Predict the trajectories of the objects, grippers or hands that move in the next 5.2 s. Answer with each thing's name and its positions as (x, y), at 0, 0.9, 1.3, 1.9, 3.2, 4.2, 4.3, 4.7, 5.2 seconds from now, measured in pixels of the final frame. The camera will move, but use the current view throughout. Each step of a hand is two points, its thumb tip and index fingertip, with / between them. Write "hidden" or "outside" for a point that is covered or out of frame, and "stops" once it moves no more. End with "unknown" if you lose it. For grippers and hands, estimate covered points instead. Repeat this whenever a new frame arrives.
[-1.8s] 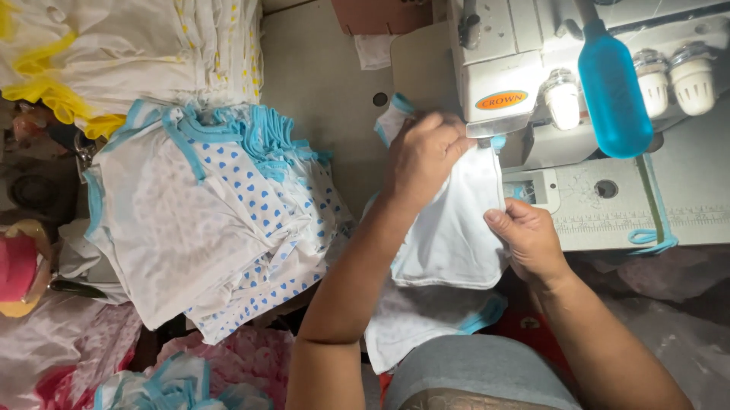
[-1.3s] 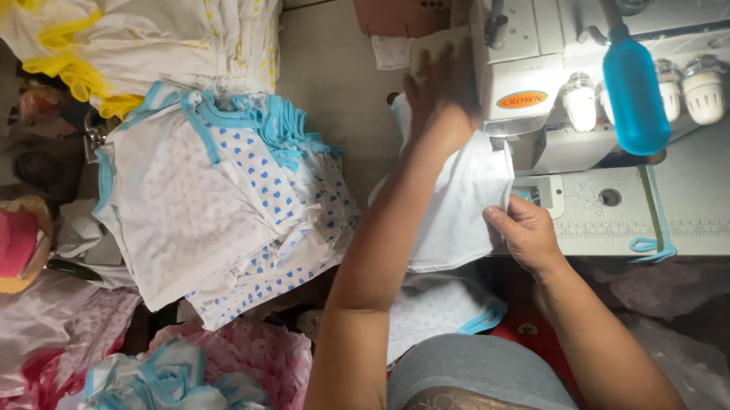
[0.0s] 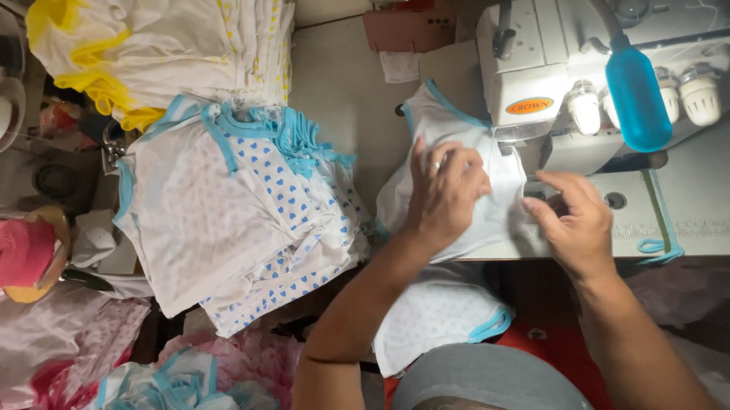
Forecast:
white baby vest with blue trim and hearts: (456, 177) (468, 170) (471, 170) (466, 175) (456, 181) stops
left hand: (486, 181)/(480, 185) (501, 214)/(502, 210) (483, 177)/(489, 169) (474, 175)/(482, 172) (469, 235)/(474, 234) (480, 254)/(482, 254) (474, 259)/(475, 263) (509, 277)/(520, 278) (512, 252)/(515, 235)
right hand: (525, 201)/(531, 183) (684, 200)/(699, 190) (541, 167)/(541, 149) (634, 190)/(636, 188) (546, 204)/(542, 194) (505, 225)/(497, 228) (504, 237)/(501, 235) (526, 280)/(537, 239) (514, 277)/(510, 264)

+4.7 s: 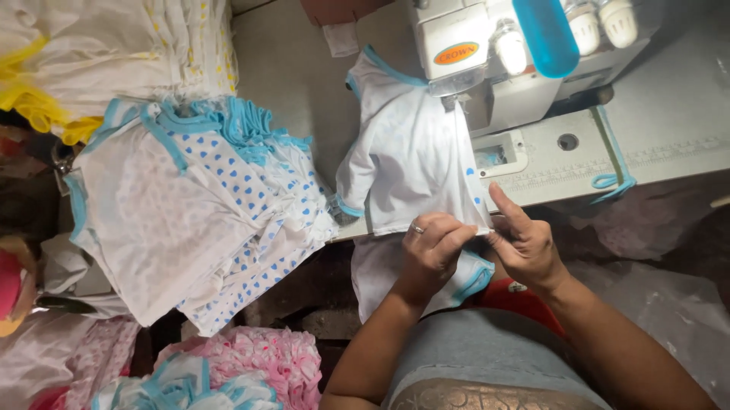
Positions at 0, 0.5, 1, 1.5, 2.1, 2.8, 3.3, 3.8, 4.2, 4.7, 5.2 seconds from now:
white baby vest with blue trim and hearts: (408, 150) (409, 148) (401, 100) (362, 103) (323, 102) (401, 178) (414, 184) (426, 167) (403, 131) (482, 164) (398, 293)
left hand: (467, 230)/(477, 229) (462, 204)/(463, 186) (417, 80)/(414, 70) (335, 85)/(316, 81) (250, 129)/(263, 91) (405, 127)/(423, 107) (410, 140)/(432, 115) (424, 104)/(429, 93) (398, 66)/(411, 31) (449, 173)/(449, 155) (344, 264)/(335, 225)
right hand: (490, 233)/(494, 190) (478, 231)/(472, 219) (456, 160)/(449, 148) (474, 167)/(479, 154) (490, 176)/(494, 173) (428, 205)/(431, 206) (452, 194)/(449, 196) (469, 178)/(469, 163) (440, 152)/(439, 132) (538, 139)/(543, 139) (520, 240)/(511, 226)

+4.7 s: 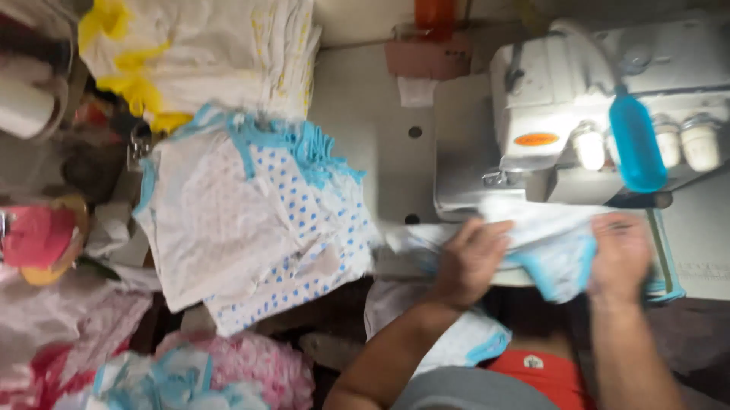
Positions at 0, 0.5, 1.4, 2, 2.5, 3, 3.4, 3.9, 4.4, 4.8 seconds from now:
white baby vest with blue trim and hearts: (536, 239) (443, 330) (434, 306) (438, 321) (432, 324) stops
white baby vest with blue trim and hearts: (211, 211) (211, 211) (211, 211) (211, 211) (211, 211) (186, 192) (259, 253) (296, 236) (284, 251) (276, 260)
left hand: (500, 240)/(505, 223) (378, 301)/(379, 262) (436, 356)/(442, 324) (417, 350)/(430, 333) (276, 260)/(252, 221) (178, 209)/(188, 184) (295, 278)/(308, 268) (320, 202)/(321, 199) (325, 200)/(317, 192) (305, 209)/(297, 209)
right hand: (588, 225)/(592, 226) (553, 321)/(546, 304) outside unknown

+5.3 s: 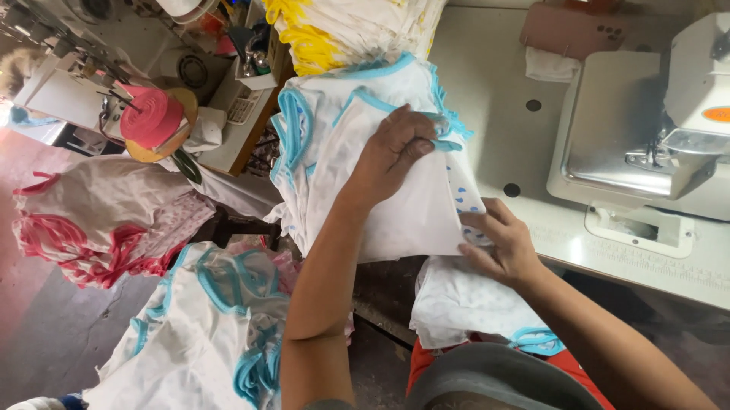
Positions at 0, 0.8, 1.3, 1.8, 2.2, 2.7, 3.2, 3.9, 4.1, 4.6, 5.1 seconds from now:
white baby vest with blue trim and hearts: (399, 194) (558, 213) (556, 214) (567, 201) (566, 189) (554, 184) (564, 166) (558, 180) (555, 180) (564, 178) (564, 184)
left hand: (431, 144)/(436, 137) (643, 173)/(637, 163) (647, 180)/(637, 175) (666, 149)/(655, 153) (634, 110)/(660, 50) (645, 130)/(646, 121) (655, 211)/(631, 210) (622, 244)/(622, 242) (633, 284)/(628, 251) (607, 243)/(603, 241) (657, 280)/(666, 284)
right hand: (459, 246)/(460, 219) (627, 267)/(649, 262) (611, 241)/(603, 244) (630, 228)/(623, 228) (615, 229)/(615, 243) (619, 229)/(612, 227) (639, 198)/(627, 195) (682, 237)/(622, 233) (700, 266)/(617, 250) (616, 231)/(613, 230) (630, 300)/(654, 258)

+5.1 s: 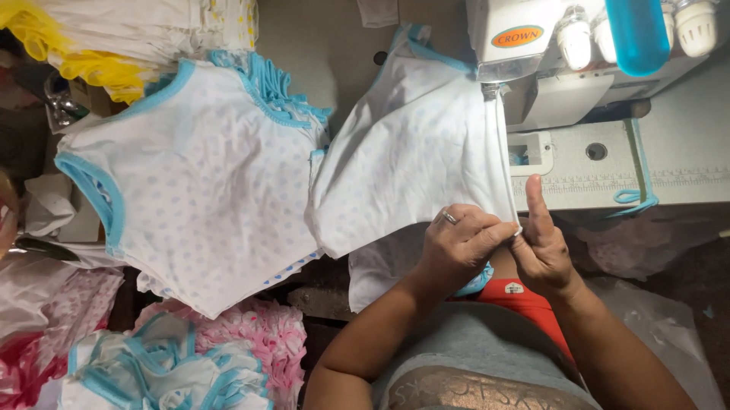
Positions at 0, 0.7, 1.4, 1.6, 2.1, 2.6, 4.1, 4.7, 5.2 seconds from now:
white baby vest with blue trim and hearts: (411, 148) (416, 108) (420, 69) (379, 40) (425, 172) (454, 173) (444, 262) (410, 273) (420, 272)
white baby vest with blue trim and dotted print: (196, 184) (196, 184) (196, 184) (196, 184) (196, 184) (196, 184) (196, 184) (196, 184) (227, 212)
left hand: (506, 228)/(515, 229) (465, 72)/(470, 58) (401, 64)/(399, 59) (306, 16)/(305, 6) (430, 120)/(432, 113) (463, 96)/(475, 78) (361, 267)/(366, 232) (276, 153)/(292, 132) (251, 185)/(245, 180)
right hand: (512, 234)/(520, 187) (485, 166)/(477, 149) (496, 169)/(504, 142) (498, 168)/(495, 150) (479, 167)/(471, 153) (500, 184)/(498, 167) (536, 253)/(525, 223) (437, 270)/(427, 263) (327, 174)/(325, 167)

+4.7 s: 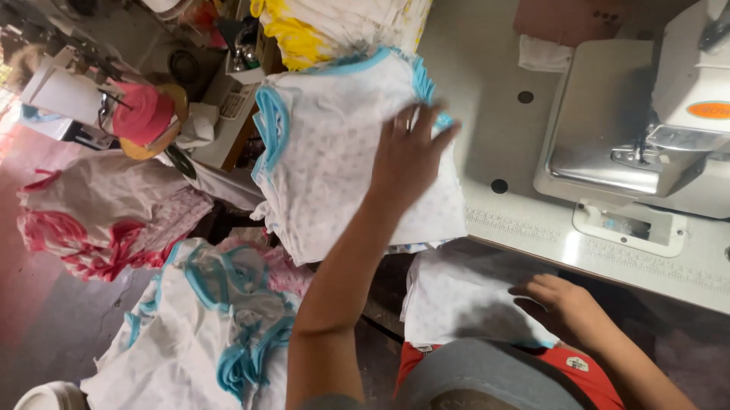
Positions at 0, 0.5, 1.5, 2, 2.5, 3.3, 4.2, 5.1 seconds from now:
white baby vest with blue trim and dotted print: (356, 159) (370, 174) (375, 168) (513, 192) (532, 208) (555, 199) (559, 172) (566, 175)
left hand: (430, 139)/(456, 126) (394, 159)/(392, 153) (430, 124)/(423, 124) (612, 129)/(600, 126) (624, 163)/(621, 150) (649, 150)/(637, 149) (629, 105)/(646, 110) (635, 124)/(636, 112)
right hand: (520, 304)/(511, 294) (460, 174)/(459, 168) (455, 121)/(454, 122) (588, 232)/(588, 245) (592, 218)/(591, 219) (618, 238)/(608, 240) (610, 221)/(613, 237) (610, 220)/(607, 235)

